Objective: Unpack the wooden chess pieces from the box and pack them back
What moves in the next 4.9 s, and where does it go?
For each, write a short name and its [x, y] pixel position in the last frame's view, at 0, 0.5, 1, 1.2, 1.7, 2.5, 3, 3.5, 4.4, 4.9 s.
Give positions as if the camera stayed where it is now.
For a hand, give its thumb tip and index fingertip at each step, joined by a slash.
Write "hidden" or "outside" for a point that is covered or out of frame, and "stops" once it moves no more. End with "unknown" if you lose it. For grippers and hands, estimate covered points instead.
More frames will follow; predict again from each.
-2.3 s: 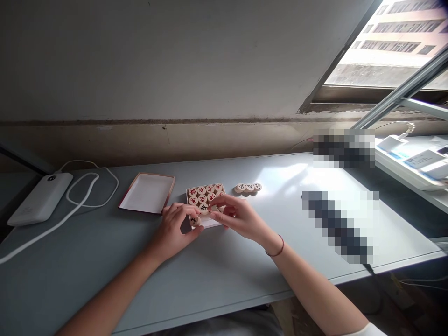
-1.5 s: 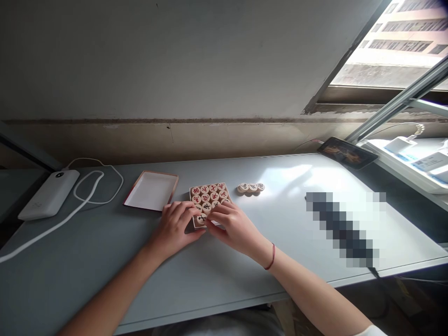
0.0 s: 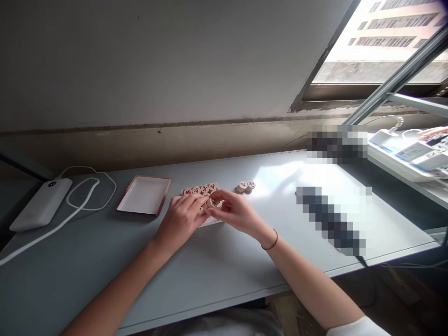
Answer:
round wooden chess piece, black character: [211, 202] [208, 203] [202, 216] [203, 217] hidden hidden hidden hidden hidden hidden
round wooden chess piece, black character: [243, 185] [243, 185] [243, 185] [243, 185] [241, 187] [217, 200] [225, 191] [223, 200] hidden hidden
round wooden chess piece, black character: [251, 184] [251, 184] [251, 184] [251, 184] [251, 184] [251, 184] [251, 184] [251, 184] [248, 188] [222, 200]
left hand: [207, 210]/[210, 201] [202, 222]/[203, 220] [200, 223]/[198, 214] [199, 224]/[201, 213] [209, 223]/[208, 216] [219, 206]/[221, 194] [212, 218]/[211, 219] [212, 222]/[212, 215] [218, 224]/[218, 215] [222, 211]/[221, 195]
right hand: [209, 211]/[209, 204] [212, 208]/[214, 205] [203, 224]/[207, 218] [205, 224]/[205, 222] [240, 189]/[233, 181] [219, 201]/[216, 200] [228, 193]/[227, 190] [222, 208]/[219, 201] [244, 191]/[240, 180] [220, 203]/[219, 198]

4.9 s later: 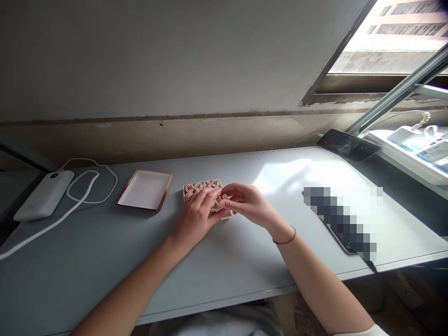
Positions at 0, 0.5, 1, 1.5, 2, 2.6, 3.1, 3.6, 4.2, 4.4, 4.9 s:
round wooden chess piece, black character: [224, 198] [234, 188] [228, 194] [229, 195] [229, 195] [233, 193] [225, 201] [225, 195] [230, 191] [232, 192] [224, 205]
left hand: [224, 209]/[224, 192] [221, 212]/[222, 212] [221, 212]/[225, 210] [219, 214]/[223, 213] [222, 215]/[229, 215] [223, 221]/[230, 217] [223, 222]/[230, 217] [221, 222]/[227, 222] [224, 222]/[226, 219] [220, 218]/[221, 215] [212, 219]/[214, 195]
right hand: [223, 201]/[221, 196] [231, 191]/[230, 186] [233, 200]/[224, 197] [233, 200]/[225, 198] [233, 200]/[225, 199] [236, 197]/[231, 203] [224, 204]/[224, 209] [223, 196]/[223, 199] [230, 195]/[229, 196] [238, 198]/[231, 197] [227, 208]/[222, 210]

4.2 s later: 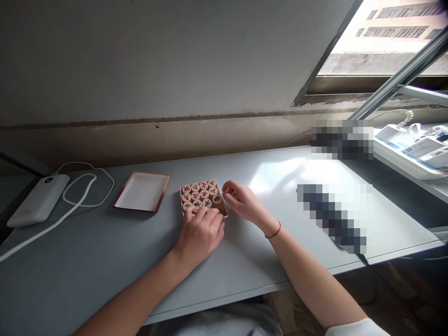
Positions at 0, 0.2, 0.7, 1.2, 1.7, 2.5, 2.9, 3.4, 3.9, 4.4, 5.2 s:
printed chess box lid: [142, 192] [142, 192] [142, 192] [142, 192] [141, 187] [199, 184] [200, 192] [200, 197] [201, 191] stops
round wooden chess piece, black character: [226, 191] [229, 192] [219, 204] [215, 204] stops
left hand: [221, 222]/[223, 218] [217, 218]/[218, 215] [210, 219]/[211, 195] [208, 214]/[207, 191] [165, 188]/[165, 186] [176, 182]/[176, 176] [180, 190]/[180, 192] [182, 202]/[180, 206] [179, 196]/[180, 201] [174, 180]/[174, 186] [174, 180]/[173, 187]
right hand: [226, 195]/[226, 196] [234, 197]/[227, 197] [224, 208]/[218, 210] [226, 203]/[214, 208] [226, 197]/[214, 194] [220, 187]/[215, 176] [217, 195]/[213, 187] [219, 205]/[212, 193] [216, 200]/[213, 187] [227, 172]/[228, 176] [227, 171]/[228, 178]

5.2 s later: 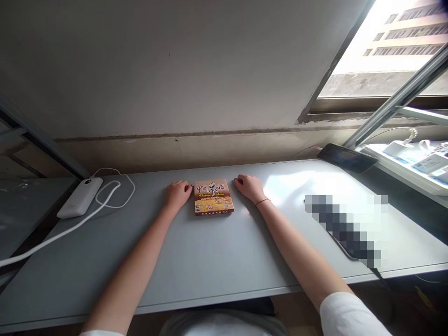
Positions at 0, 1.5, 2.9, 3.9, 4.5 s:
printed chess box lid: [213, 197] [213, 197] [213, 196] [174, 200] [167, 203]
left hand: [188, 185]/[188, 192] [188, 186]/[188, 192] [228, 212]/[225, 192] [172, 200]/[172, 193] [188, 206]/[191, 195]
right hand: [237, 179]/[238, 186] [237, 180]/[238, 186] [221, 179]/[221, 186] [228, 181]/[221, 181] [224, 184]/[216, 184]

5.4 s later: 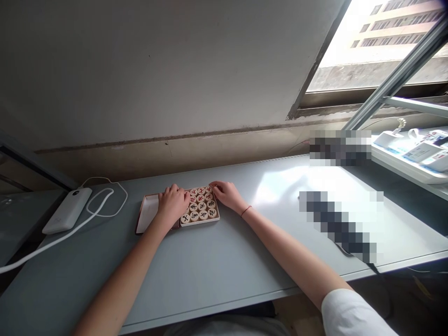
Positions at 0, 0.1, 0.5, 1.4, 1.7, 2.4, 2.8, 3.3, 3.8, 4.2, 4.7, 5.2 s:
round wooden chess piece, red character: [187, 195] [187, 195] [187, 196] [195, 185] [216, 175] [221, 182] [218, 178] stops
round wooden chess piece, red character: hidden hidden hidden hidden hidden [188, 196] [200, 188] [220, 180] [220, 179] [217, 175] stops
left hand: [186, 194]/[184, 198] [187, 194]/[185, 197] [187, 195]/[187, 198] [196, 183]/[193, 182] [185, 187]/[186, 192] [185, 195]/[187, 198] [198, 186]/[198, 186] [187, 190]/[190, 192] [187, 191]/[191, 194] [186, 194]/[189, 197] [190, 196]/[190, 201] [195, 197]/[194, 199]
right hand: [215, 187]/[208, 187] [215, 187]/[208, 188] [215, 187]/[207, 188] [199, 191]/[196, 180] [216, 178]/[214, 176] [223, 184]/[220, 181] [201, 196]/[198, 188] [223, 184]/[219, 179] [222, 183]/[218, 180] [218, 178]/[215, 175] [219, 179]/[216, 176] [221, 175]/[218, 170]

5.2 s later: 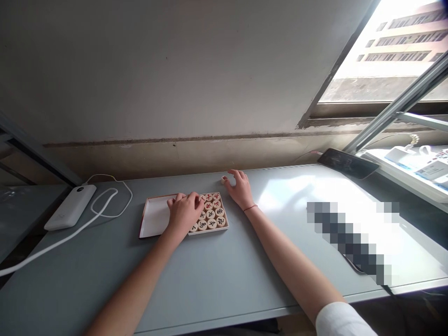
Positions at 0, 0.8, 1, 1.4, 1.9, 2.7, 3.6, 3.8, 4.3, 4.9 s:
round wooden chess piece, red character: [200, 199] [195, 187] [200, 189] [217, 183] [231, 181] stops
round wooden chess piece, red character: hidden hidden hidden hidden hidden hidden [198, 186] [199, 187] [232, 181] [239, 180]
left hand: [201, 200]/[200, 203] [196, 190]/[195, 183] [201, 194]/[200, 184] [202, 197]/[203, 187] [199, 197]/[205, 194] [207, 197]/[205, 205] [200, 189]/[197, 185] [201, 191]/[198, 183] [209, 199]/[210, 188] [207, 198]/[212, 196]
right hand: [228, 180]/[226, 174] [234, 181]/[233, 181] [222, 183]/[220, 182] [219, 184]/[217, 181] [232, 183]/[231, 180] [220, 190]/[217, 190] [235, 182]/[232, 180] [239, 183]/[237, 183] [231, 185]/[231, 182] [240, 183]/[240, 182]

